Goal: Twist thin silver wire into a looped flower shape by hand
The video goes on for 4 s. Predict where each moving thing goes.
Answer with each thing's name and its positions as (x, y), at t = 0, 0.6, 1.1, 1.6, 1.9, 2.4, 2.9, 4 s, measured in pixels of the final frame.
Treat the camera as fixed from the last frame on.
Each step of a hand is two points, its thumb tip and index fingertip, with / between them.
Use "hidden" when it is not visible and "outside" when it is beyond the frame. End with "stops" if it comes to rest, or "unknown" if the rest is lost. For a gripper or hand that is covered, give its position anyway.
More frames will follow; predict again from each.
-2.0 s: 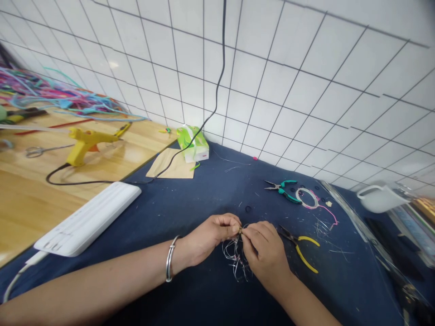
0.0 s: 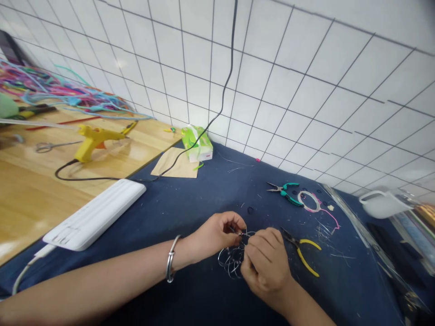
silver wire flower: (236, 254) (238, 247) (241, 251) (241, 256) (242, 257) (247, 255) (246, 251) (235, 219)
left hand: (242, 240)/(245, 230) (241, 236)/(246, 238) (244, 236)/(251, 238) (238, 238)/(246, 242) (238, 238)/(243, 241) (243, 236)/(248, 238) (242, 238)/(246, 233) (232, 203)/(230, 197)
right hand: (248, 254)/(245, 260) (230, 277)/(225, 275) (256, 241)/(252, 248) (253, 248)/(252, 254) (255, 259)/(258, 268) (266, 232)/(263, 237) (256, 225)/(253, 230) (253, 213)/(250, 216)

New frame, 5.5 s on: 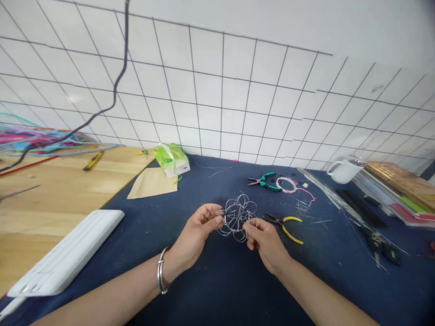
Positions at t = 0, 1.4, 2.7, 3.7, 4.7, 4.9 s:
silver wire flower: (237, 217) (228, 220) (229, 222) (230, 231) stops
left hand: (222, 217)/(222, 209) (227, 235)/(231, 238) (231, 228)/(232, 229) (233, 235)/(236, 236) (231, 241)/(235, 247) (226, 236)/(230, 242)
right hand: (247, 225)/(248, 230) (243, 229)/(236, 231) (244, 234)/(242, 232) (243, 234)/(238, 235) (241, 240)/(242, 246) (239, 235)/(239, 239)

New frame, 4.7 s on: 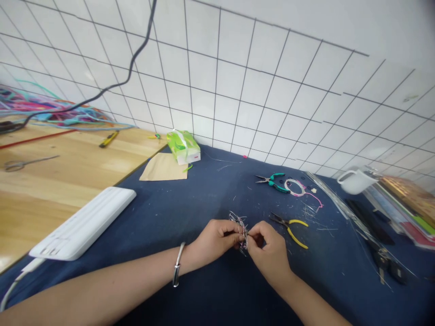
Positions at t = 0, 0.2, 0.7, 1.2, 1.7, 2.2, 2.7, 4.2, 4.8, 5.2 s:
silver wire flower: (241, 232) (240, 230) (229, 211) (229, 203) (231, 208) (230, 205) (232, 204) (229, 198) (229, 198) (226, 193)
left hand: (242, 237)/(245, 243) (237, 231)/(241, 237) (222, 207)/(225, 210) (224, 208)/(227, 210) (227, 211)/(229, 209) (231, 203)/(231, 206) (230, 211)/(231, 209) (231, 199)/(230, 207) (233, 202)/(231, 207) (232, 197)/(231, 203)
right hand: (251, 237)/(253, 243) (250, 232)/(250, 235) (235, 206)/(235, 210) (233, 205)/(238, 209) (237, 208)/(241, 212) (235, 206)/(237, 211) (237, 210)/(240, 213) (234, 207)/(238, 212) (236, 210)/(237, 214) (237, 202)/(230, 200)

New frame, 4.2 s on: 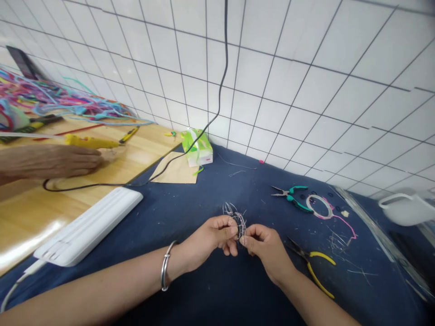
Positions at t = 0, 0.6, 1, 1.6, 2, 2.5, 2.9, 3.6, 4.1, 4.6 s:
silver wire flower: (237, 224) (237, 226) (234, 217) (233, 217) (233, 215) (232, 214) (236, 221) stops
left hand: (239, 227)/(236, 237) (241, 232)/(238, 237) (240, 226)/(239, 232) (237, 222)/(237, 230) (236, 226)/(236, 229) (231, 229)/(233, 230) (232, 237)/(237, 240) (233, 238)/(237, 241) (238, 235)/(239, 240) (238, 233)/(239, 239)
right hand: (242, 237)/(247, 243) (243, 246)/(244, 250) (246, 233)/(238, 226) (246, 236)/(238, 225) (244, 242)/(237, 226) (247, 242)/(240, 230) (250, 240)/(244, 231) (248, 238)/(246, 241) stops

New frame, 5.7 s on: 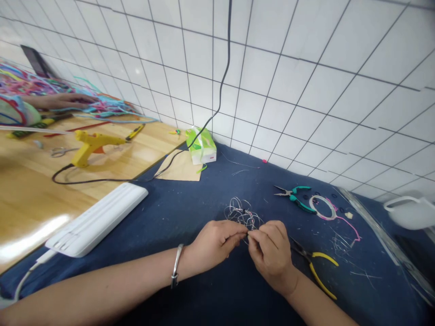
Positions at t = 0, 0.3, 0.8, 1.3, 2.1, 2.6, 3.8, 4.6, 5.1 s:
silver wire flower: (243, 218) (242, 219) (239, 218) (240, 217) (237, 226) (237, 226) (235, 220) (238, 227) (244, 249)
left hand: (243, 234)/(251, 236) (240, 233)/(247, 235) (234, 232)/(238, 238) (239, 233)/(245, 235) (239, 233)/(241, 236) (237, 228)/(237, 230) (237, 222)/(235, 226) (240, 230)/(237, 230) (244, 243)/(241, 242)
right hand: (254, 238)/(250, 237) (253, 238)/(248, 237) (251, 232)/(246, 234) (251, 232)/(249, 237) (252, 236)/(250, 241) (252, 237)/(250, 243) (254, 235)/(242, 231) (243, 248)/(245, 244) (253, 248)/(252, 252)

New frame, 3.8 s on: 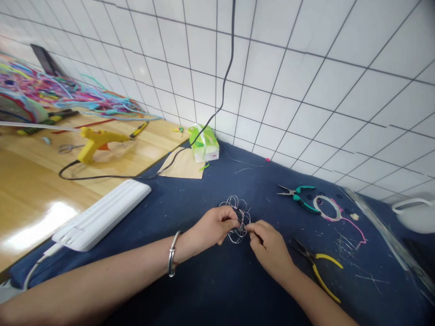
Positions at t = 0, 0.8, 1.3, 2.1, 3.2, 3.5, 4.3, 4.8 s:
silver wire flower: (237, 219) (239, 226) (246, 249) (247, 247) (247, 243) (248, 243) (247, 241) (251, 241)
left hand: (239, 221)/(237, 225) (242, 229)/(238, 229) (246, 243)/(243, 241) (244, 239)/(244, 240) (246, 236)/(245, 236) (246, 234)/(245, 235) (248, 239)/(246, 238) (251, 239)/(247, 239)
right hand: (256, 235)/(244, 231) (245, 248)/(247, 244) (256, 249)/(254, 253) (257, 247)/(248, 246) (262, 244)/(260, 248) (259, 244)/(256, 244) (255, 248)/(254, 247) (260, 247)/(265, 251)

